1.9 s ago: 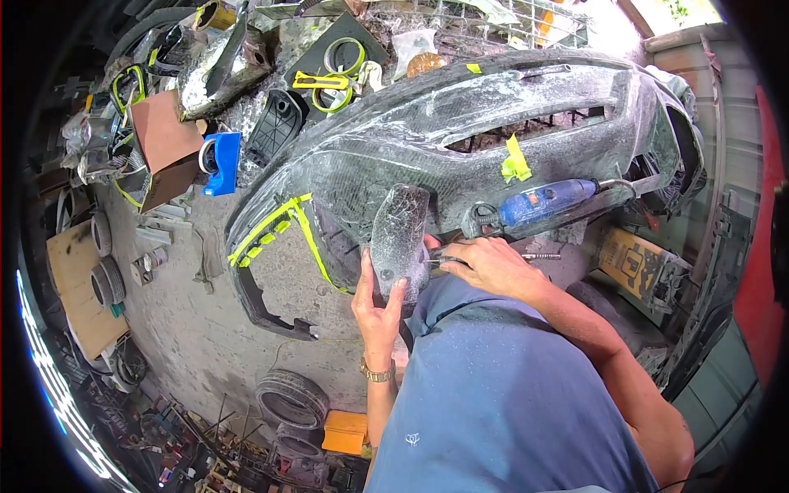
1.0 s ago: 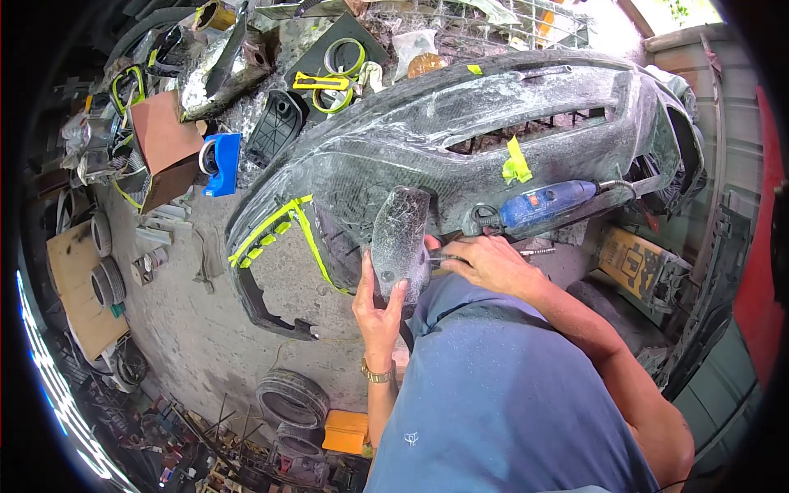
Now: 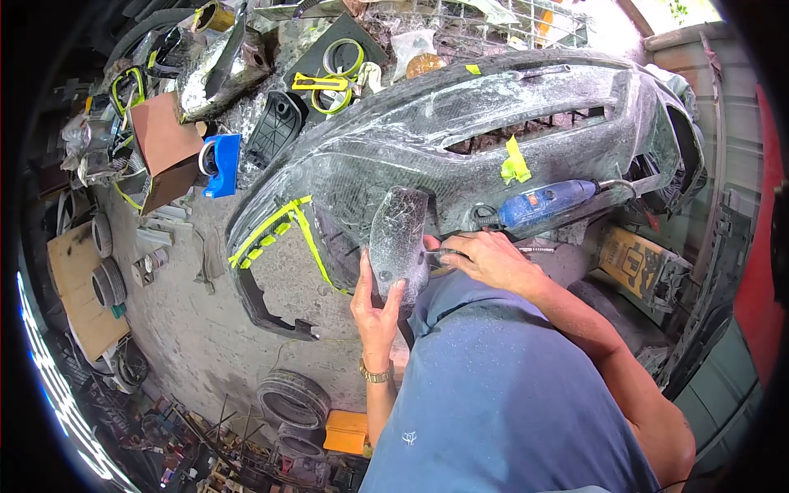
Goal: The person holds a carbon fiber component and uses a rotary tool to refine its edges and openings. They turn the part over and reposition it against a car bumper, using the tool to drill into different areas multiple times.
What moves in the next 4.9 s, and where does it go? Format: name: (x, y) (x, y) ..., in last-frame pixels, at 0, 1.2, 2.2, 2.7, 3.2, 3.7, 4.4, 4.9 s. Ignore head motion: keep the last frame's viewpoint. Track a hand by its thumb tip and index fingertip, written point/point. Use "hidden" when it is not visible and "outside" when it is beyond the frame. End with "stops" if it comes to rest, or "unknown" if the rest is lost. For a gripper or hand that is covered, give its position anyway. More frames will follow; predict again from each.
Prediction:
dusty carbon fiber part: (398, 245) (398, 245) (398, 246) (394, 251) (404, 263) (398, 251) (420, 234) (420, 234)
slim black rotary grinder: (472, 253) (470, 253) (470, 254) (495, 237) (486, 256) (511, 261) (504, 240) (501, 247)
left hand: (401, 282)/(364, 251) (400, 281)/(364, 251) (402, 282)/(366, 250) (393, 286)/(359, 254) (411, 287)/(374, 256) (402, 281)/(381, 250) (421, 265)/(408, 231) (422, 265)/(409, 232)
right hand: (447, 263)/(453, 254) (447, 264)/(451, 253) (446, 263)/(452, 255) (466, 232)/(462, 239) (463, 220)/(455, 234) (484, 263)/(488, 253) (470, 246)/(482, 242) (469, 250)/(478, 247)

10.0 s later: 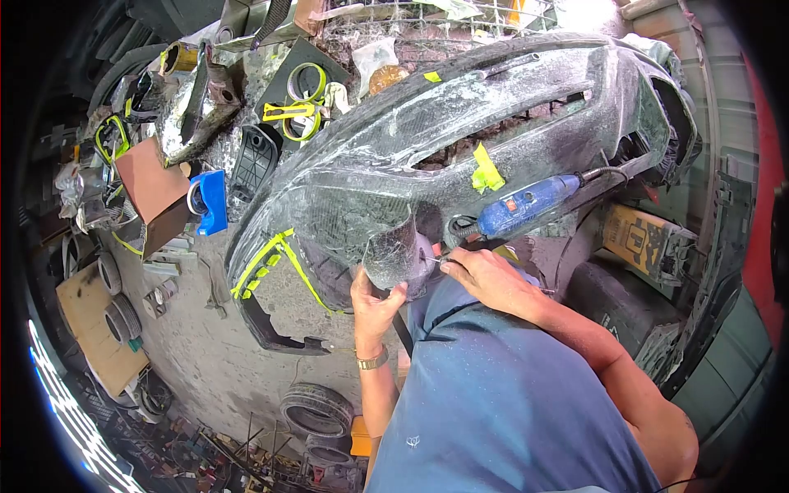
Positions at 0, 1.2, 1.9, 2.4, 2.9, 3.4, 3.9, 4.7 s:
dusty carbon fiber part: (399, 255) (401, 254) (393, 256) (364, 285) (391, 305) (396, 311) (411, 311) (412, 312)
slim black rotary grinder: (478, 271) (479, 271) (487, 259) (466, 275) (465, 278) (493, 301) (487, 297) (482, 300)
left hand: (404, 284)/(388, 255) (404, 283)/(389, 254) (395, 287)/(374, 257) (373, 320)/(344, 275) (341, 350)/(354, 299) (400, 361)/(395, 332) (420, 358)/(407, 329) (422, 357)/(406, 328)
right hand: (447, 270)/(455, 267) (444, 272)/(456, 272) (454, 248)/(458, 255) (436, 244)/(433, 263) (418, 258)/(431, 272) (448, 300)/(447, 281) (457, 311)/(466, 293) (447, 313)/(461, 297)

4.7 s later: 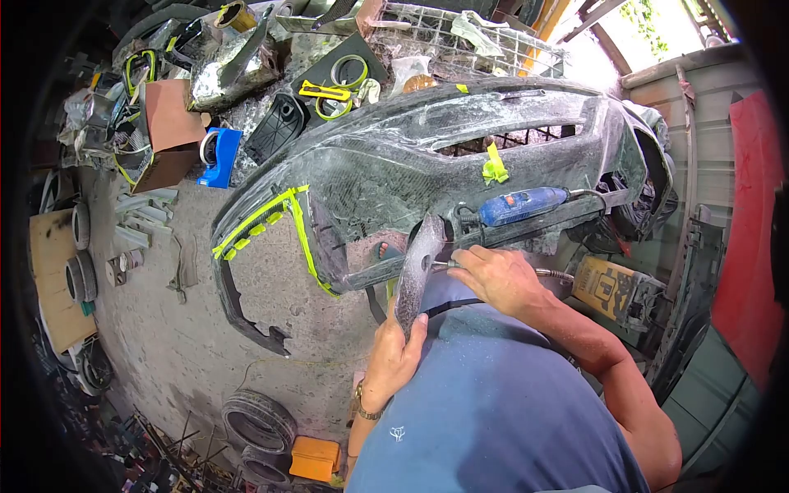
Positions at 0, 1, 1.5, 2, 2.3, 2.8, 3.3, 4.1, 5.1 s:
slim black rotary grinder: (486, 266) (484, 273) (482, 273) (481, 276) (481, 281) (481, 277) (479, 280) (480, 280) (480, 267)

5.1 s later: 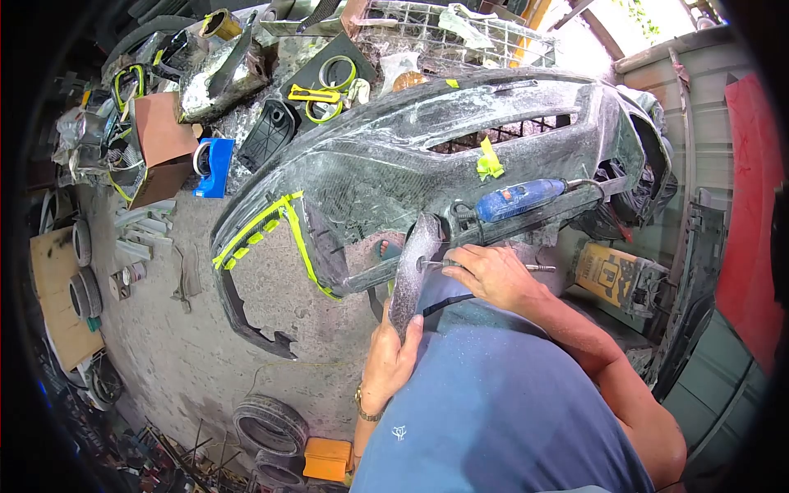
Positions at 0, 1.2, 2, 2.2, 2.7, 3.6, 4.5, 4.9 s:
dusty carbon fiber part: (414, 271) (415, 272) (395, 274) (394, 276) (397, 251) (411, 252) stops
slim black rotary grinder: (478, 265) (478, 280) (480, 222) (474, 218) (496, 259) (482, 266) stops
left hand: (418, 319)/(404, 291) (418, 319)/(404, 290) (362, 358)/(372, 284) (351, 354)/(373, 284) (407, 289)/(393, 263) (420, 288)/(410, 271) stops
right hand: (450, 275)/(453, 261) (447, 281)/(451, 273) (459, 177)/(451, 198) (450, 175)/(442, 195) (462, 249)/(461, 239) (446, 272)/(458, 264) (444, 273)/(451, 261) (444, 272)/(448, 261)

